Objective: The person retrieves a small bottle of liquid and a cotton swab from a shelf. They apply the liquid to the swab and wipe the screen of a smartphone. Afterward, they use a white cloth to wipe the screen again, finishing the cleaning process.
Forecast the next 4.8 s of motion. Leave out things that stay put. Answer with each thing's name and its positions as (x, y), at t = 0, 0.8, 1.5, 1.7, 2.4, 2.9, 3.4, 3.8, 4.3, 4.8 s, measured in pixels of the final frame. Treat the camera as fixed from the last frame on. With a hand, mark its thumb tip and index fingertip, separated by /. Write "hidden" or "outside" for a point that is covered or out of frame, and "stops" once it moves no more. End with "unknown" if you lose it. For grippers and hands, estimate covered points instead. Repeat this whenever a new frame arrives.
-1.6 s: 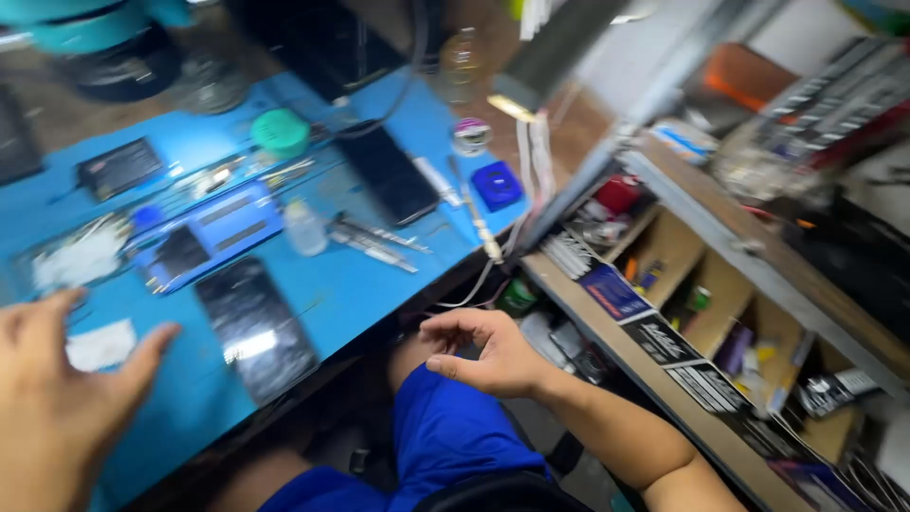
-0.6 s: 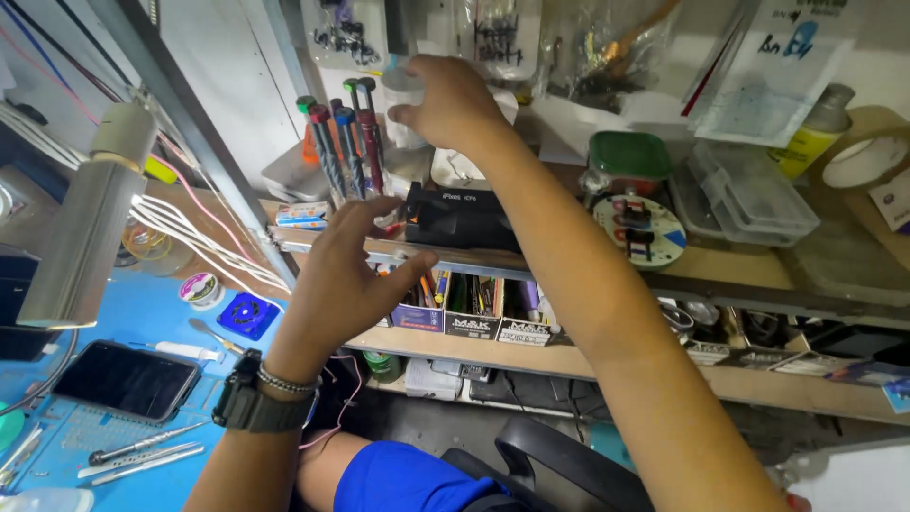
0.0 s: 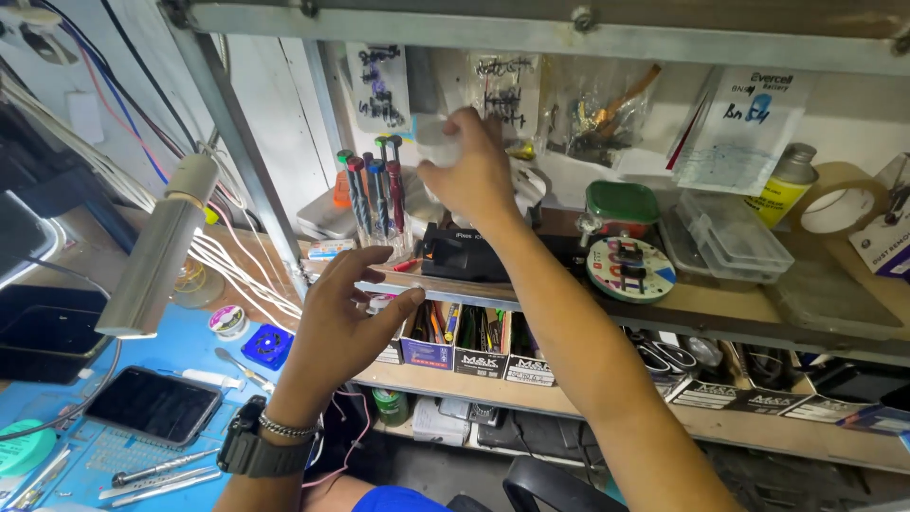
clear plastic jar of white cubes: (441, 156) (438, 349) (413, 352) (419, 358) (413, 361) (419, 363) (439, 338) (422, 364) (422, 381) (411, 388)
round white jar lid: (438, 134) (429, 312) (403, 330) (409, 335) (398, 337) (403, 332) (378, 364) hidden hidden hidden
left hand: (425, 296)/(392, 253) (440, 370)/(418, 302) (424, 359)/(392, 291) (434, 388)/(412, 278) (409, 380)/(432, 309) (424, 337)/(407, 311) (356, 375)/(374, 333) (389, 404)/(405, 348) (392, 413)/(406, 360) (392, 411)/(409, 360)
right hand: (424, 170)/(448, 133) (454, 388)/(462, 283) (412, 388)/(431, 321) (416, 397)/(434, 321) (414, 401)/(424, 329) (414, 404)/(430, 332) (441, 385)/(456, 313) (425, 405)/(426, 333) (431, 369)/(415, 363) (427, 374)/(427, 385)

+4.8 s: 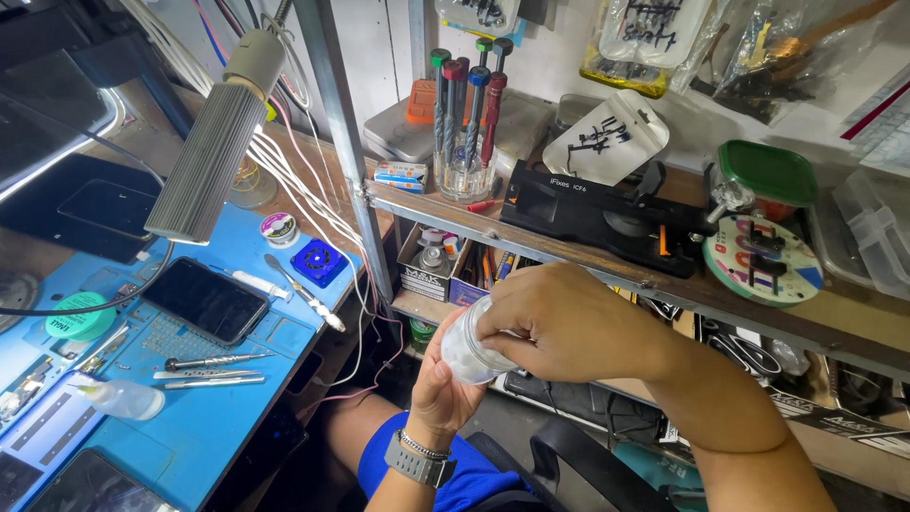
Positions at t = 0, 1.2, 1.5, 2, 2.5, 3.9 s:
clear plastic jar of white cubes: (471, 346) (477, 340) (430, 376) outside outside (530, 292)
small white cotton cube: hidden (495, 293) (423, 293) (104, 501) outside (112, 511)
left hand: (446, 365)/(468, 311) (434, 367)/(456, 310) (385, 414)/(405, 342) outside outside (409, 292)/(431, 239)
right hand: (498, 340)/(497, 352) (509, 287)/(500, 286) (433, 288)/(429, 284) (124, 481)/(131, 488) (110, 501)/(122, 510) (529, 344)/(529, 283)

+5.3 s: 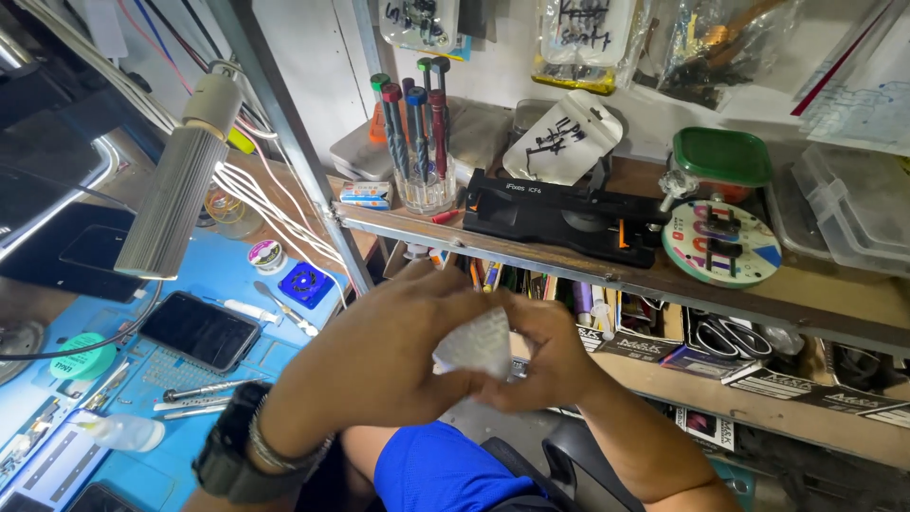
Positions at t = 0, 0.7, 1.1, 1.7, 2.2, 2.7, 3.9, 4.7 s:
clear plastic jar of white cubes: (486, 348) (507, 96) (475, 114) hidden hidden hidden hidden hidden
round white jar lid: (473, 343) (518, 58) (475, 83) hidden hidden hidden hidden hidden
small needle-tip squeeze bottle: (129, 434) (129, 434) (129, 434) (129, 434) (129, 434) (115, 436) (133, 481) (129, 483)
left hand: (481, 384)/(514, 304) (318, 437)/(279, 234) (304, 502)/(262, 340) outside outside outside outside outside
right hand: (474, 387)/(470, 331) (479, 128)/(510, 81) (454, 132)/(489, 104) (309, 342)/(303, 322) (179, 468)/(172, 457) (117, 461)/(118, 421) (160, 452)/(115, 469) (153, 459)/(110, 474)

